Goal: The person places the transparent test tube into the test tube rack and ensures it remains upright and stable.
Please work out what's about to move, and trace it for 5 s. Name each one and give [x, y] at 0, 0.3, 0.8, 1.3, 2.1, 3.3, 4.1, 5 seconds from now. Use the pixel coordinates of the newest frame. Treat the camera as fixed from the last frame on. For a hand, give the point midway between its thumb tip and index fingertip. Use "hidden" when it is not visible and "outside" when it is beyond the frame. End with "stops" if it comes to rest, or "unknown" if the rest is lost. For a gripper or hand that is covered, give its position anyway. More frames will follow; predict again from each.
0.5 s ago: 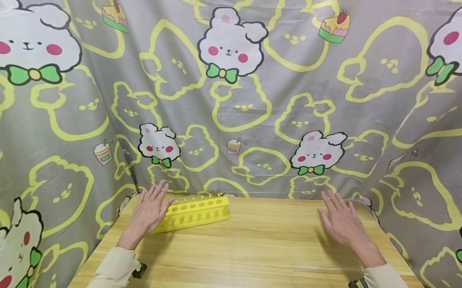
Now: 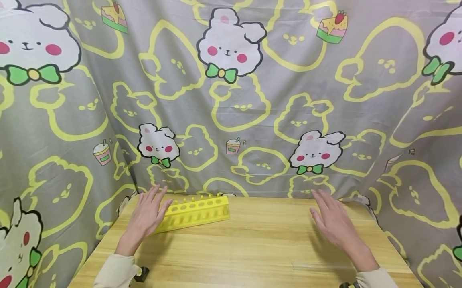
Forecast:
left hand: [167, 195] [166, 199] [165, 207] [163, 211] stops
right hand: [314, 201] [303, 202] [284, 204] [265, 205] [246, 204] [217, 201] [209, 204] [209, 205]

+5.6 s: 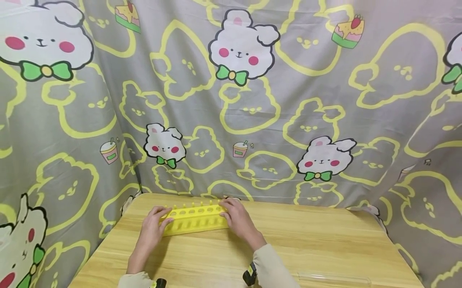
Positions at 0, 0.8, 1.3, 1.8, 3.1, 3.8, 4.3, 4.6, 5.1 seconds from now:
yellow test tube rack: [196, 218] [204, 222] [211, 223] [217, 225] [243, 227] [252, 225] [256, 224] stops
left hand: [171, 216] [179, 218] [186, 218] [192, 220] [219, 220] [227, 219] stops
right hand: [219, 210] [228, 215] [235, 218] [243, 220] [271, 223] [280, 222] [282, 221] [283, 221] [302, 233]

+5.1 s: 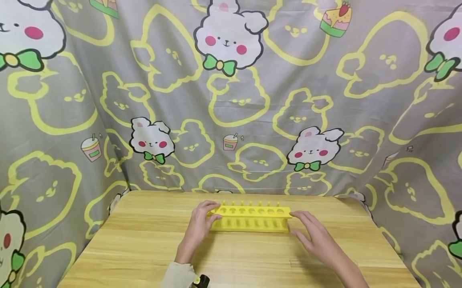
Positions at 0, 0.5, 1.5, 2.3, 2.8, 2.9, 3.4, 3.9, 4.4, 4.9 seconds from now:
transparent test tube: [325, 263] [325, 263] [322, 263] [319, 251] [321, 236] [322, 232] [318, 216] [316, 208] [313, 204] [310, 200]
right hand: [293, 224] [299, 239] [309, 270] [311, 253] [317, 234] [317, 231] [316, 208] [316, 202] [315, 199] [312, 194]

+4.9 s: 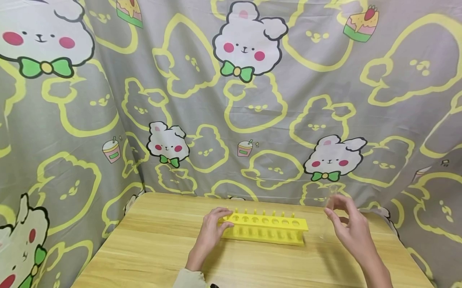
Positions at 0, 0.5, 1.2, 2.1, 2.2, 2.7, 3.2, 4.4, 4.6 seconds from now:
transparent test tube: [328, 212] [325, 208] [318, 205] [309, 201] [309, 201] [305, 201] [302, 200] [296, 199] [295, 199]
right hand: [331, 206] [327, 200] [320, 198] [311, 198] [311, 197] [307, 197] [303, 196] [297, 196] [296, 196]

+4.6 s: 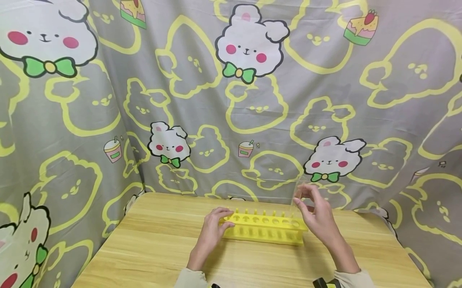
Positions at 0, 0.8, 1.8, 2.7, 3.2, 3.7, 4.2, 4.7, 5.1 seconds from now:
transparent test tube: [296, 199] [293, 199] [290, 200] [286, 199] [284, 199] [282, 199] [280, 198] [277, 199] [275, 198]
right hand: [297, 196] [295, 196] [291, 195] [288, 195] [285, 195] [283, 194] [281, 193] [279, 193] [277, 192]

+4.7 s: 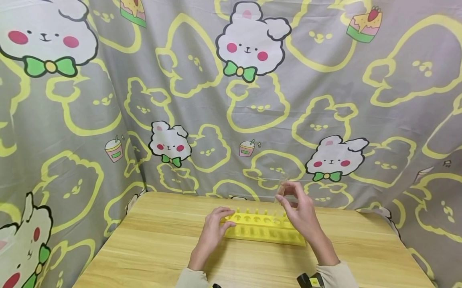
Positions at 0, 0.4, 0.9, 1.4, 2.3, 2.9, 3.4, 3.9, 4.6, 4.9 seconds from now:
transparent test tube: [279, 198] [277, 198] [274, 199] [273, 200] [272, 204] [271, 207] [270, 210] [269, 211] stops
right hand: [280, 193] [278, 192] [276, 192] [274, 193] [273, 195] [271, 198] [271, 201] [271, 203] [270, 206] [270, 207]

